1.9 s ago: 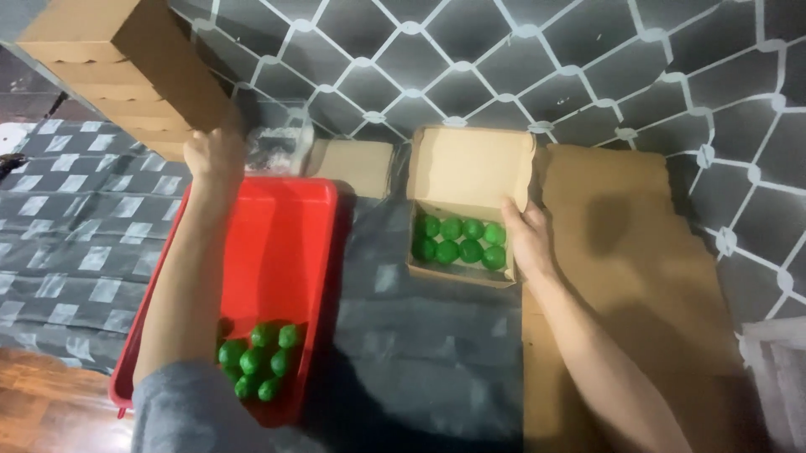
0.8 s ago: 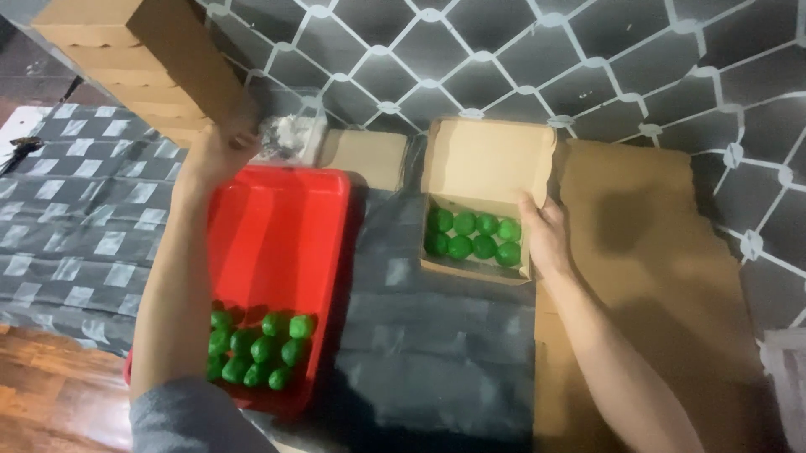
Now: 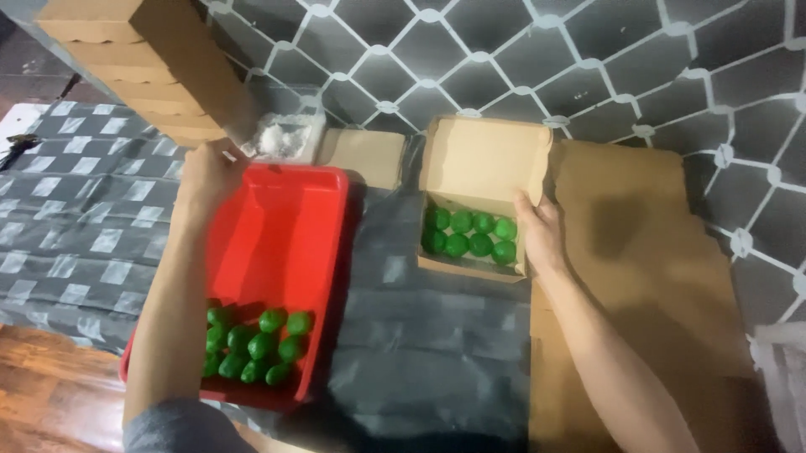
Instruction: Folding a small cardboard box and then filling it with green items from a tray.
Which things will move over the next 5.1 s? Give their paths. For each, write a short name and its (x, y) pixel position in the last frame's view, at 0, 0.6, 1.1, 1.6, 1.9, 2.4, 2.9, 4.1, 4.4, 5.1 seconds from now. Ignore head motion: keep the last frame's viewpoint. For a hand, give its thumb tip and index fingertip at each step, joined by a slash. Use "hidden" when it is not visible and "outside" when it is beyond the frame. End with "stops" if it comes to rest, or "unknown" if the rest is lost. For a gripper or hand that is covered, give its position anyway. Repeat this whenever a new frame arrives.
metal spoon: (259, 150) (258, 138) (253, 139) (251, 135) (299, 143) (409, 218) (434, 246) (442, 256) (446, 255) (477, 260)
spoonful of white flakes: (271, 137) (267, 127) (261, 127) (260, 122) (313, 126) (426, 211) (451, 246) hidden hidden hidden
left hand: (239, 162)/(243, 158) (239, 157)/(245, 153) (235, 160)/(238, 155) (227, 152)/(235, 152) (280, 161)/(281, 159) (380, 233)/(384, 232) (402, 252)/(403, 253) (402, 264)/(402, 270) (411, 261)/(406, 269) (439, 260)/(438, 268)

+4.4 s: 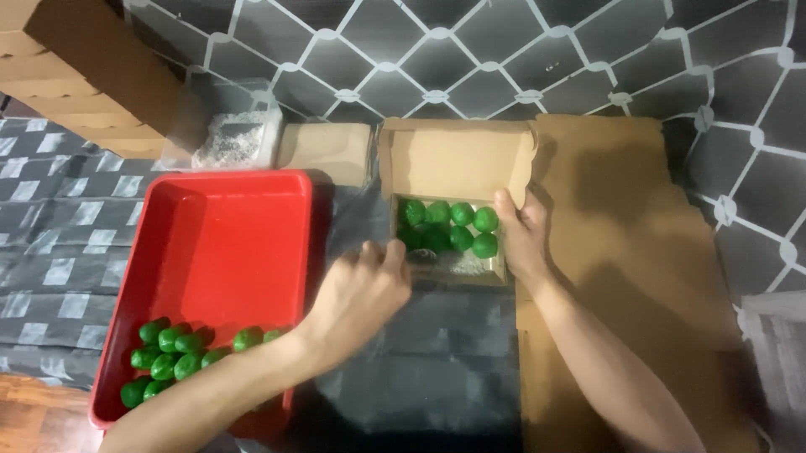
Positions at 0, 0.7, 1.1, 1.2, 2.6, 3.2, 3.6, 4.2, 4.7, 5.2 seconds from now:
metal spoon: (421, 257) (454, 258) (472, 263) (473, 262) (466, 262) (428, 258) (417, 245) (428, 255) (437, 261) (433, 243)
left hand: (383, 268)/(379, 276) (414, 262)/(414, 271) (428, 267)/(428, 272) (433, 265)/(433, 272) (436, 271)/(433, 278) (396, 265)/(391, 273) (386, 257)/(380, 265) (385, 264)/(387, 270) (401, 267)/(404, 271) (382, 256)/(389, 257)

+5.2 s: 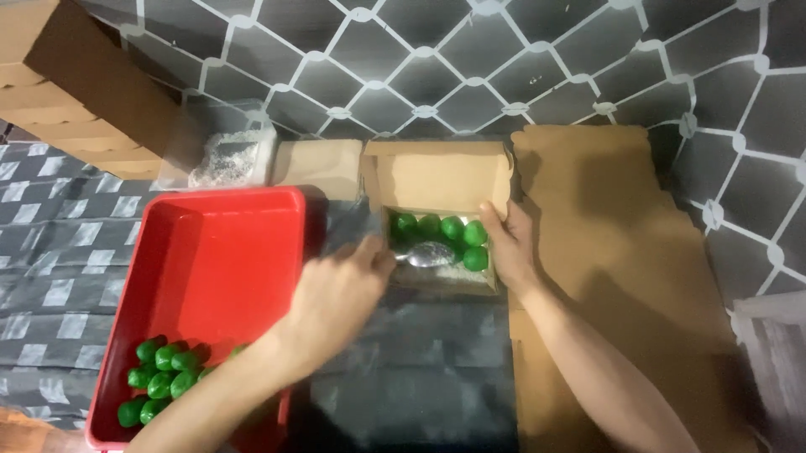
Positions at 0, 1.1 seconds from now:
metal spoon: (423, 255) (213, 156)
left hand: (373, 270)/(381, 271) (191, 189)/(195, 177)
right hand: (485, 205)/(480, 203) (478, 196)/(478, 182)

